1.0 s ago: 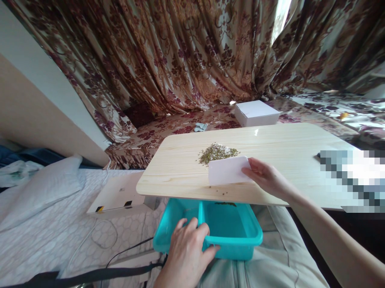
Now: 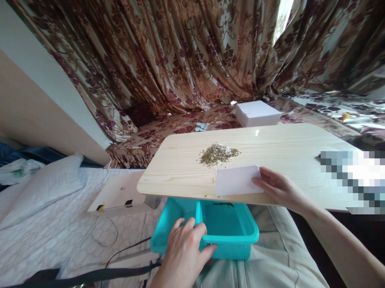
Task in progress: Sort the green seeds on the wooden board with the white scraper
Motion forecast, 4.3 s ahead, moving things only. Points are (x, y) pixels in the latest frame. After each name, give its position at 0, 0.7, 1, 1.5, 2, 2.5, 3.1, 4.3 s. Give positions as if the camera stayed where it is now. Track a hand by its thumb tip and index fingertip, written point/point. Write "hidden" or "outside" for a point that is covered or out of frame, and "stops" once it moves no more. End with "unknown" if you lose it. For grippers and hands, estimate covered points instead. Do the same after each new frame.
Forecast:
white plastic scraper: (239, 181) (245, 163) (240, 163) (228, 180) (245, 159) (239, 162) (239, 169) (221, 178)
teal divided plastic tub: (205, 228) (231, 233) (244, 237) stops
left hand: (209, 243)/(205, 239) (241, 252)/(232, 243) (257, 258)/(244, 243) (258, 258)/(244, 243) stops
right hand: (252, 178)/(259, 183) (259, 166)/(258, 164) (253, 166)/(253, 168) (241, 180)/(249, 187) (259, 162)/(259, 163) (252, 166)/(253, 167) (252, 171)/(256, 174) (233, 178)/(241, 183)

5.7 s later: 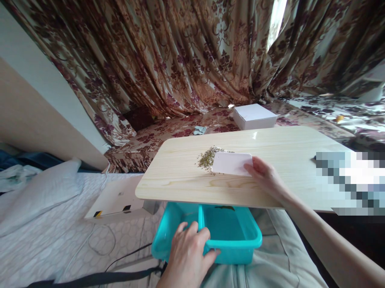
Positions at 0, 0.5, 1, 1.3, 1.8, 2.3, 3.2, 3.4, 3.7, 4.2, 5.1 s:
white plastic scraper: (232, 164) (243, 165) (242, 165) (240, 167) (240, 170) (245, 170) (242, 171) (244, 169) (238, 170) (234, 176) (231, 183)
right hand: (244, 165)/(246, 169) (256, 168)/(257, 169) (255, 167)/(255, 169) (253, 168)/(252, 168) (253, 169)/(253, 170) (259, 168)/(258, 169) (255, 169)/(254, 169) (257, 168)/(256, 169) (251, 169)/(249, 168) (247, 176)/(245, 175) (242, 176)/(241, 177)

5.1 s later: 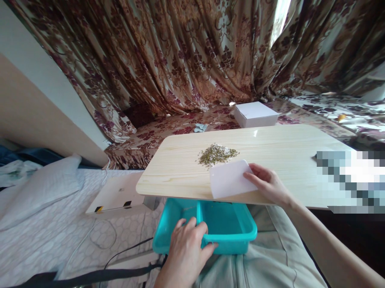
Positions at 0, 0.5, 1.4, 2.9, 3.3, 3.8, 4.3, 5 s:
white plastic scraper: (232, 179) (248, 164) (245, 167) (234, 166) (232, 168) (232, 180) (247, 166) (227, 189)
teal divided plastic tub: (205, 226) (205, 226) (205, 226) (205, 226) (205, 226) (205, 226) (238, 232) (244, 235)
left hand: (211, 242)/(207, 238) (211, 241)/(207, 238) (211, 241)/(207, 238) (211, 241)/(207, 239) (211, 241)/(208, 239) (211, 241)/(207, 238) (249, 251)/(239, 242) (254, 253)/(243, 240)
right hand: (243, 172)/(242, 173) (261, 164)/(260, 164) (258, 165)/(257, 167) (247, 167)/(245, 167) (245, 169)/(244, 168) (245, 174)/(243, 174) (259, 169)/(259, 170) (242, 185)/(247, 190)

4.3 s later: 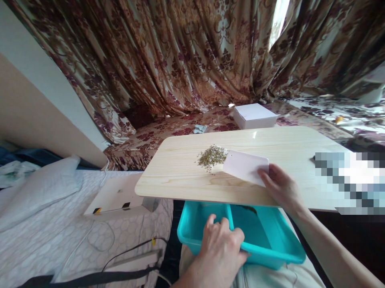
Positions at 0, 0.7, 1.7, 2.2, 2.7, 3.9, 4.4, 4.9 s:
white plastic scraper: (246, 168) (226, 191) (227, 164) (235, 167) (232, 169) (232, 169) (234, 170) (235, 171)
teal divided plastic tub: (237, 234) (243, 237) (202, 231) (197, 230) stops
left hand: (248, 253)/(239, 245) (254, 255)/(243, 242) (207, 243)/(205, 241) (201, 242)/(199, 241) stops
right hand: (258, 170)/(258, 171) (241, 187)/(246, 192) (238, 164)/(242, 170) (247, 167)/(248, 170) (244, 169)/(243, 171) (244, 169)/(244, 171) (246, 169)/(246, 171) (247, 168)/(247, 170)

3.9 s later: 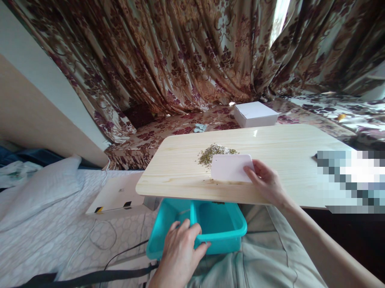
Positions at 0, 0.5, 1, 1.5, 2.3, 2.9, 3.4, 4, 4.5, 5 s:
white plastic scraper: (232, 168) (234, 169) (236, 170) (231, 169) (220, 172) (217, 176) (245, 158) (235, 168) (239, 166) (231, 159)
teal divided plastic tub: (197, 228) (197, 228) (197, 228) (197, 228) (189, 229) (190, 230) (230, 230) (240, 232) stops
left hand: (203, 241)/(200, 242) (203, 241)/(199, 241) (202, 241)/(200, 242) (203, 241)/(200, 241) (196, 239)/(193, 240) (198, 239)/(194, 239) (238, 250)/(229, 240) (253, 258)/(239, 241) (251, 263)/(238, 244) (252, 253)/(240, 240)
right hand: (245, 168)/(244, 170) (247, 167)/(246, 169) (248, 167)/(247, 169) (244, 168)/(241, 167) (232, 169)/(234, 172) (229, 177)/(230, 180) (257, 159)/(258, 159) (247, 169)/(251, 174) (252, 170)/(253, 171) (243, 159)/(241, 160)

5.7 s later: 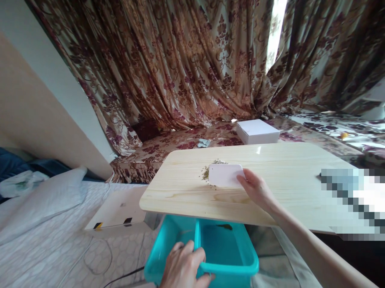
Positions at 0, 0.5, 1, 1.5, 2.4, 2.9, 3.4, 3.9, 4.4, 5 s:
white plastic scraper: (226, 176) (238, 181) (235, 181) (231, 181) (238, 186) (235, 189) (232, 196) (233, 188) (229, 185) (230, 185)
right hand: (239, 176)/(241, 181) (249, 181)/(250, 184) (246, 181)/(249, 185) (242, 181)/(244, 184) (250, 184)/(250, 187) (246, 188)/(248, 191) (243, 195)/(245, 198) (244, 188)/(245, 190) (241, 185)/(242, 188) (241, 185)/(242, 187)

